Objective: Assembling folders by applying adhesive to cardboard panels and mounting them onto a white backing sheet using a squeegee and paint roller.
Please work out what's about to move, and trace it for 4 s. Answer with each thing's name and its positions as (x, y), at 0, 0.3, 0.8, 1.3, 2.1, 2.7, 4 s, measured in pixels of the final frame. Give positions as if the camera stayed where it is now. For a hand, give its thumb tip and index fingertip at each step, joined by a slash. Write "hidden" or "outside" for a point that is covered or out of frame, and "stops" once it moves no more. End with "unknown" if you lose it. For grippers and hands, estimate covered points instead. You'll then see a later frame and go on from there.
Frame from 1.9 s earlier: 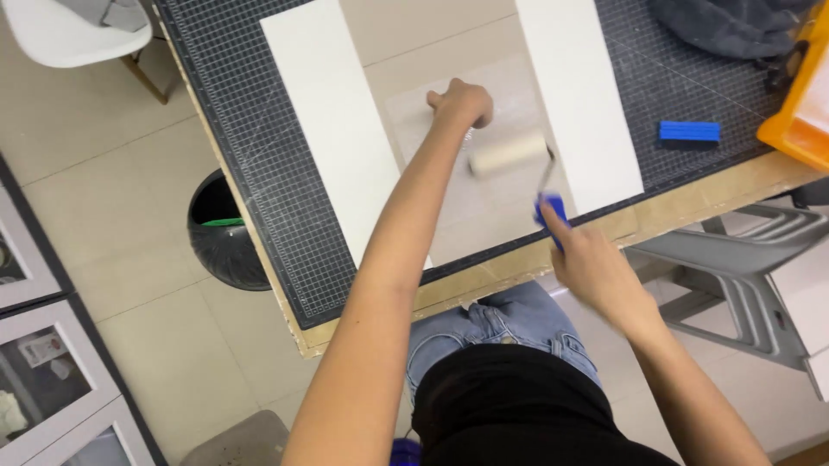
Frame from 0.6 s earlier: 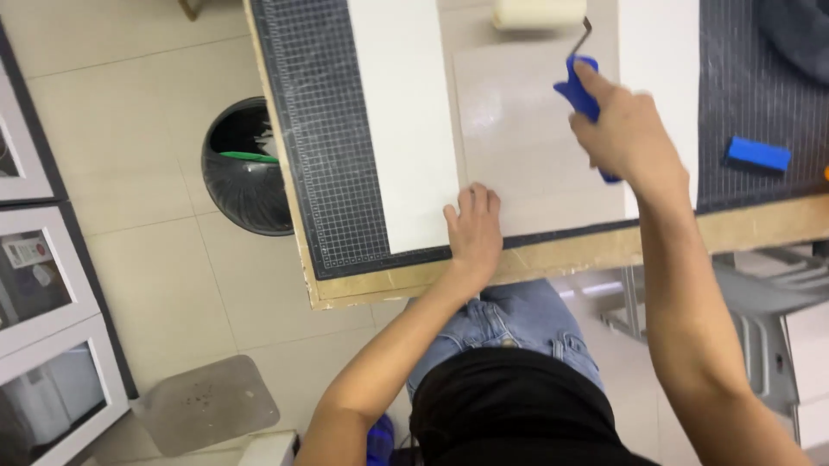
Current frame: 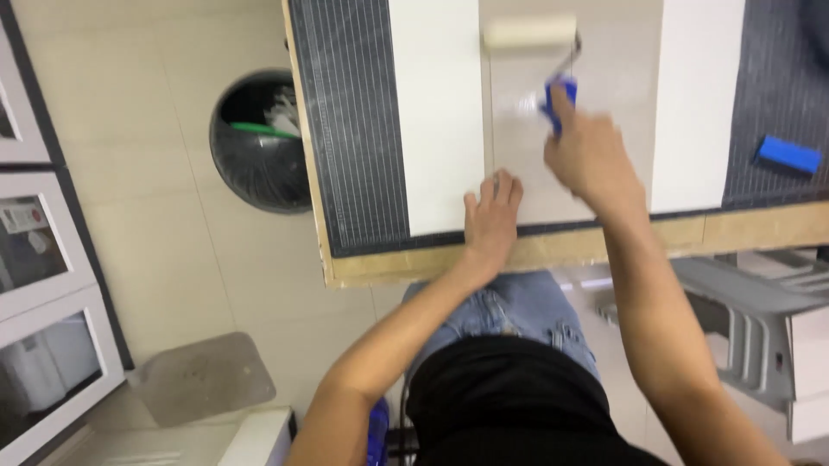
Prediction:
paint roller with blue handle: (561, 85) (554, 191) (584, 255) (681, 66) (824, 237) outside outside
narrow cardboard panel: (618, 84) (618, 84) (618, 84) (618, 84) (618, 84) (618, 84) (760, 86)
left hand: (502, 209)/(514, 179) (432, 162)/(465, 113) (465, 133)/(499, 119) (550, 195)/(560, 178) (559, 146)/(575, 126) (526, 176)/(540, 157) (734, 168)/(752, 136)
right hand: (565, 133)/(553, 94) (556, 244)/(552, 192) (595, 310)/(594, 251) (665, 123)/(676, 74) (817, 290)/outside (705, 132)/(711, 101) (762, 93)/(744, 82)

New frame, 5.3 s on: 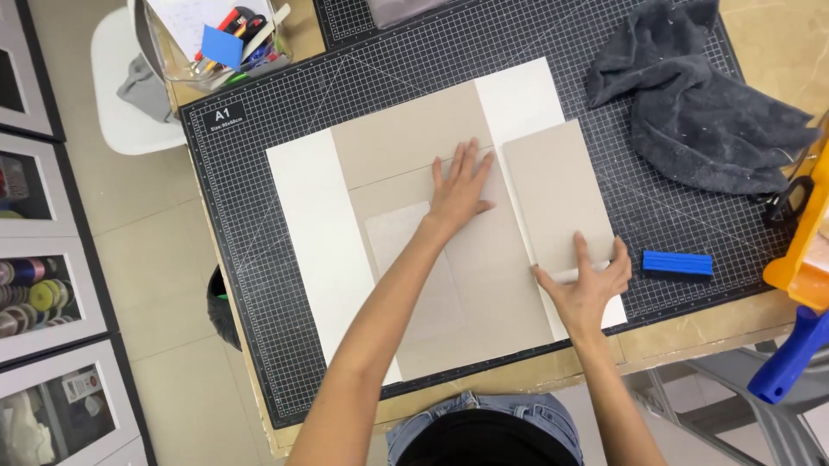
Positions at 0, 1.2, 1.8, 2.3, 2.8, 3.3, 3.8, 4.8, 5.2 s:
left hand: (489, 207)/(492, 157) (492, 199)/(500, 153) (492, 200)/(500, 154) (494, 205)/(500, 153) (496, 207)/(501, 154) (518, 196)/(506, 147) (520, 193)/(535, 151) (530, 194)/(578, 142) (531, 193)/(576, 143)
right hand: (536, 267)/(577, 238) (531, 261)/(563, 231) (529, 265)/(563, 233) (541, 255)/(566, 229) (540, 258)/(564, 231) (537, 259)/(562, 230) (530, 252)/(558, 227) (517, 213)/(534, 180) (516, 212)/(537, 182)

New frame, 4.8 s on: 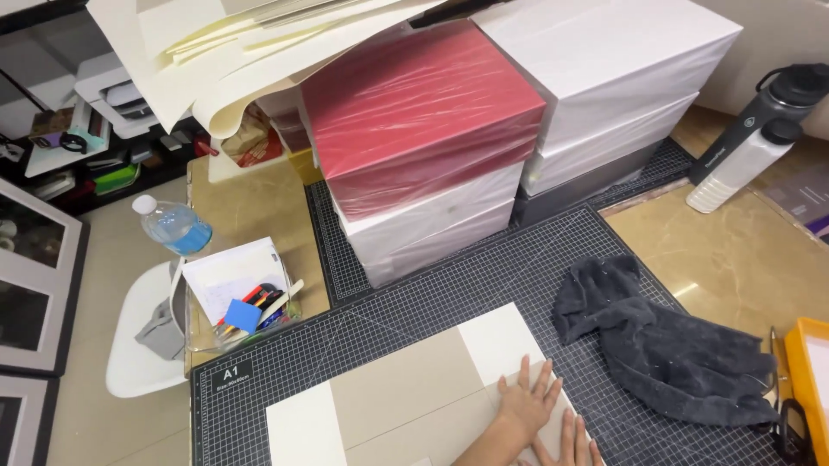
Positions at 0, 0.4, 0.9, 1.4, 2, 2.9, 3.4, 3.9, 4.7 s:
left hand: (529, 439)/(560, 381) (530, 436)/(559, 381) (510, 443)/(555, 385) outside outside outside outside outside outside
right hand: (521, 459)/(529, 422) (520, 455)/(533, 420) (530, 450)/(532, 418) outside outside outside/(353, 443) outside/(339, 465) outside/(341, 459) outside/(337, 458)

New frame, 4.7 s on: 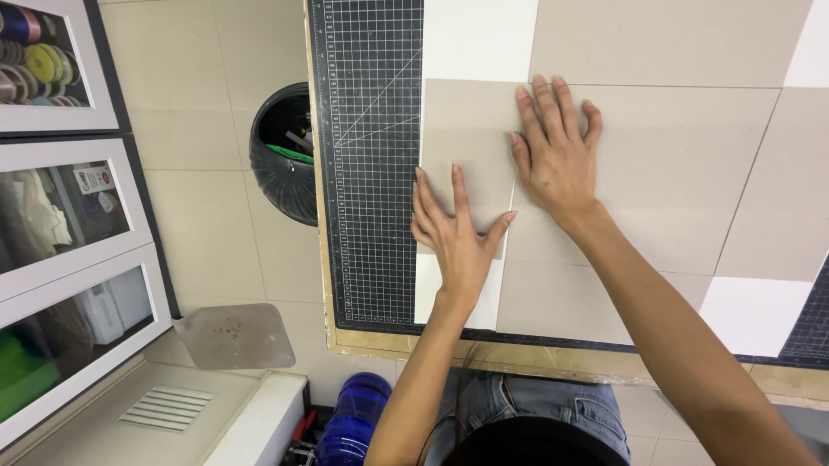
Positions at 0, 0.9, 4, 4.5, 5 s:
large white backing sheet: (635, 155) (635, 155) (635, 155) outside (577, 181)
left hand: (516, 213)/(455, 167) (511, 204)/(469, 167) (607, 315)/(637, 306) outside outside
right hand: (515, 131)/(521, 92) (516, 129)/(519, 98) (794, 316)/outside outside outside

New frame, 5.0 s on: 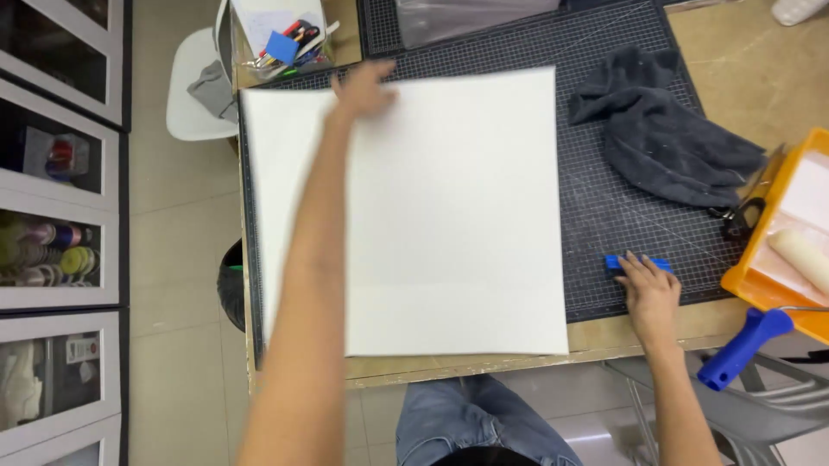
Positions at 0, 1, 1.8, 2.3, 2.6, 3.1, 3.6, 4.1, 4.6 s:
blue squeegee: (637, 264) (480, 224) (508, 232) (520, 215) (531, 187) (544, 162) (555, 216) (545, 265) (536, 152)
left hand: (397, 98)/(392, 69) (446, 207)/(443, 183) (476, 222)/(480, 196) (488, 226)/(483, 196) stops
right hand: (622, 272)/(619, 258) (481, 225)/(470, 208) (505, 232)/(499, 214) (516, 217)/(514, 197) (525, 189)/(520, 174) (535, 170)/(548, 147) (547, 222)/(564, 203) (539, 268)/(542, 249) (534, 154)/(526, 138)

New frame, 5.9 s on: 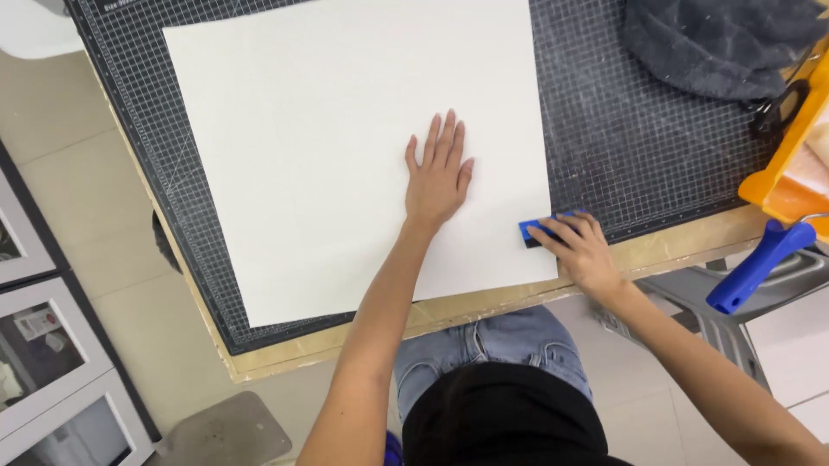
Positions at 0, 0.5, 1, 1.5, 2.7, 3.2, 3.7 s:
blue squeegee: (549, 230) (504, 226) (402, 216) (290, 246) (190, 134) (209, 208) (191, 111)
large white backing sheet: (369, 149) (369, 149) (375, 147) (396, 146) stops
left hand: (472, 158)/(465, 123) (466, 161)/(467, 128) (363, 239)/(357, 210) (361, 319)/(356, 269) (353, 326)/(343, 274) (191, 208)/(197, 194) (199, 130)/(181, 103)
right hand: (555, 238)/(531, 227) (507, 239)/(487, 225) (403, 221)/(391, 200) (289, 231)/(276, 223) (185, 152)/(181, 137) (252, 229)/(237, 217) (298, 172)/(292, 146)

